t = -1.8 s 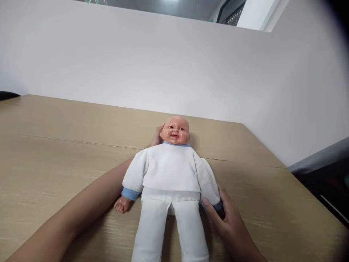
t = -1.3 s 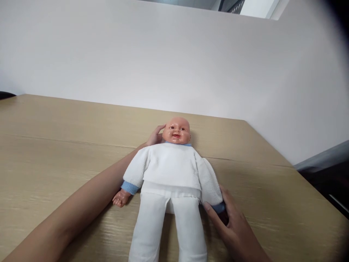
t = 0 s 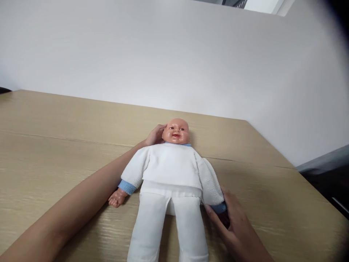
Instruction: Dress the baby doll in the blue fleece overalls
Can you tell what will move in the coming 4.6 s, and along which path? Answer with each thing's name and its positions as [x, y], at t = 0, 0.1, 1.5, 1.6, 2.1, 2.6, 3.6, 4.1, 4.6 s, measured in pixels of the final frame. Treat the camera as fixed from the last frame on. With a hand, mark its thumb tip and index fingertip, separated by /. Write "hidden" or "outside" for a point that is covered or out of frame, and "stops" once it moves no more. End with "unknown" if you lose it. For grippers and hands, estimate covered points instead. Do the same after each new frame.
left hand: [168, 124]/[178, 129] [168, 124]/[178, 129] [171, 125]/[181, 130] [171, 125]/[181, 132] [158, 128]/[160, 124] [140, 158]/[145, 152] outside outside unknown

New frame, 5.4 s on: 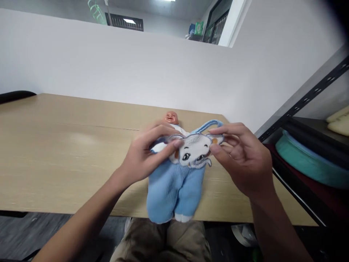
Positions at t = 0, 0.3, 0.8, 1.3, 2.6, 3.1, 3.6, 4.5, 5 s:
blue fleece overalls: [177, 173] [168, 158] [171, 137] [170, 141] [179, 127] [176, 129] [178, 124] [166, 177] [167, 168]
left hand: [181, 144]/[181, 141] [177, 112]/[177, 113] [187, 97]/[184, 101] [178, 121]/[177, 117] [176, 116]/[170, 114] [163, 126]/[161, 134] [172, 124]/[166, 132] [156, 174]/[156, 168] [158, 163]/[158, 160]
right hand: [208, 146]/[210, 134] [198, 131]/[203, 136] [184, 142]/[176, 130] [183, 146]/[179, 142] unknown

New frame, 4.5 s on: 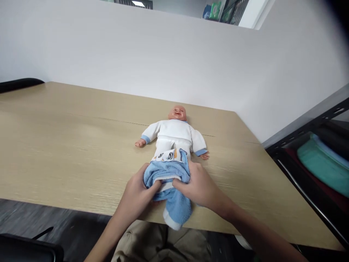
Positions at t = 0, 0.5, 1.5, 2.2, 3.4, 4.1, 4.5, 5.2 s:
blue fleece overalls: [172, 182] [172, 171] [171, 191] [170, 176] [177, 174] [181, 174] [183, 172] [183, 168]
left hand: [160, 177]/[160, 169] [163, 164]/[162, 159] [161, 184]/[160, 182] [156, 168]/[158, 165] [188, 158]/[184, 155] [186, 163]/[185, 165] [183, 169]/[182, 169] [179, 169]/[179, 167]
right hand: [174, 179]/[175, 172] [175, 165]/[173, 158] [171, 182]/[169, 174] [173, 175]/[170, 164] [186, 170]/[183, 161] [193, 182]/[185, 173] [198, 161]/[190, 163] [200, 164]/[186, 167]

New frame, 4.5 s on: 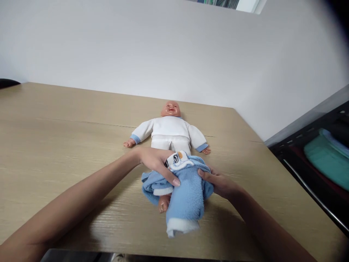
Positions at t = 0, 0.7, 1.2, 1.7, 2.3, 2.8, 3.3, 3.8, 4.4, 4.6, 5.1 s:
blue fleece overalls: [179, 188] [179, 182] [177, 178] [174, 181] [175, 197] [173, 200] [176, 190] [175, 180] [171, 174] stops
left hand: [179, 187]/[178, 185] [174, 187]/[174, 183] [181, 176]/[183, 174] [186, 181]/[188, 172] [182, 191]/[186, 168] [173, 197]/[185, 174] [175, 191]/[185, 169] [177, 191]/[180, 168] [160, 162]/[166, 160] [158, 167]/[158, 162] [155, 157]/[157, 158]
right hand: [197, 171]/[188, 173] [199, 177]/[183, 177] [193, 174]/[187, 160] [193, 167]/[191, 161] [190, 202]/[191, 196] [192, 204]/[192, 193] [195, 196]/[201, 179] [195, 182]/[194, 175] [190, 156]/[188, 157] [190, 156]/[187, 158] [190, 152]/[186, 152]

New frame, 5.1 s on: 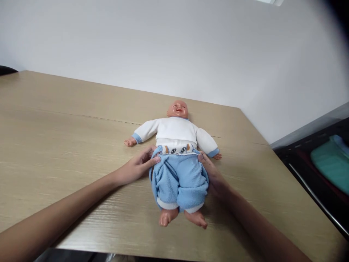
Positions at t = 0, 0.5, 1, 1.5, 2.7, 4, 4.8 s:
blue fleece overalls: [179, 175] [181, 179] [177, 173] [175, 171] [175, 167] [173, 166] [175, 162]
left hand: [162, 158]/[163, 158] [161, 170]/[163, 166] [155, 155]/[154, 152] [162, 153]/[163, 136] unknown
right hand: [198, 153]/[192, 153] [198, 157]/[192, 155] [198, 155]/[194, 154] [196, 155]/[197, 159] [197, 146]/[193, 144] [198, 145]/[194, 144] unknown

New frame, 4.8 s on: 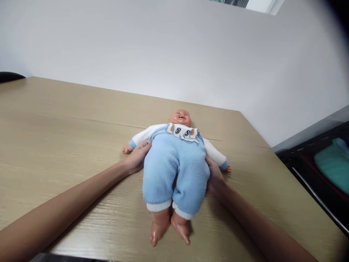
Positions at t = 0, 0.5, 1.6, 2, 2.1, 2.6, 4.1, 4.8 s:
baby doll in white outfit: [179, 143] [178, 148] [178, 149] [178, 149] [178, 149] [178, 149] [176, 150] [175, 145]
blue fleece overalls: [177, 165] [175, 169] [175, 172] [175, 172] [175, 172] [174, 172] stops
left hand: [160, 144]/[158, 147] [151, 141]/[149, 142] [156, 137]/[157, 140] [157, 138]/[156, 140] [157, 138]/[156, 141] [155, 137]/[152, 139] [144, 134]/[143, 139] [155, 126]/[151, 131]

